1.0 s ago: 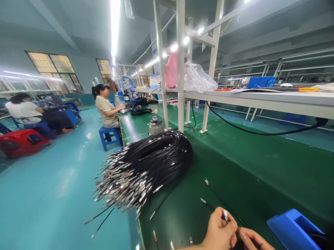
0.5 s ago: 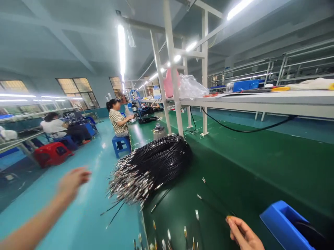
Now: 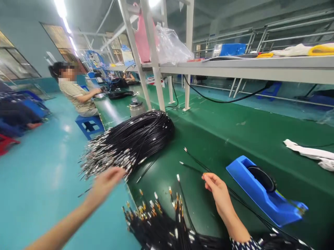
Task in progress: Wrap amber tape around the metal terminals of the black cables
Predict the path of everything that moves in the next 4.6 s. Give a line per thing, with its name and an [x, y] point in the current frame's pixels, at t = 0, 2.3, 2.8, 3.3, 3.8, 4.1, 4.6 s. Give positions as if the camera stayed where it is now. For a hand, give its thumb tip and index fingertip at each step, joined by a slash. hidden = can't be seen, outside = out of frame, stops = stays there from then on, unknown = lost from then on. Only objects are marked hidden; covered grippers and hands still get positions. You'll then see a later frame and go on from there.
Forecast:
black cable with metal terminal: [185, 205] [188, 157] [187, 159] [186, 158] [181, 158] [208, 178] [214, 187]
left hand: [147, 176]/[146, 178] [205, 171]/[202, 173] [205, 172]/[200, 175] [205, 171]/[199, 174] [204, 169]/[199, 173] [202, 169]/[199, 167] [204, 176]/[205, 172]

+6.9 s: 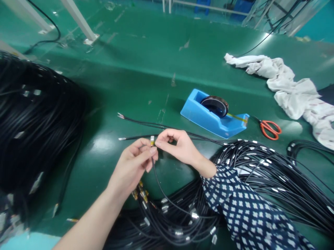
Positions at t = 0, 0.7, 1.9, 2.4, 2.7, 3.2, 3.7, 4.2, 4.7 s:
left hand: [158, 147]/[154, 147] [158, 147]/[158, 151] [160, 147]/[157, 150] [158, 146]/[156, 149] [159, 148]/[152, 151] [157, 147]/[154, 149] [159, 147]/[160, 150] [161, 150]/[157, 150] [161, 150]/[162, 152]

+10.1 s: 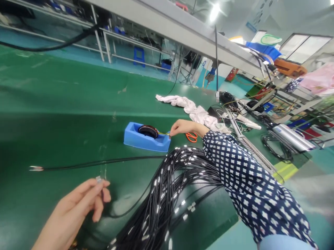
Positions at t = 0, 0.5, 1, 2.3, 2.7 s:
black cable with metal terminal: hidden hidden [128, 210] [114, 200] [113, 197]
strip of amber tape: [166, 135] [168, 135] [170, 138] [99, 179] [98, 180]
right hand: [171, 135]/[171, 137] [173, 137]/[172, 139] [173, 142]/[173, 143] [109, 165]/[101, 177] [99, 180]/[101, 180]

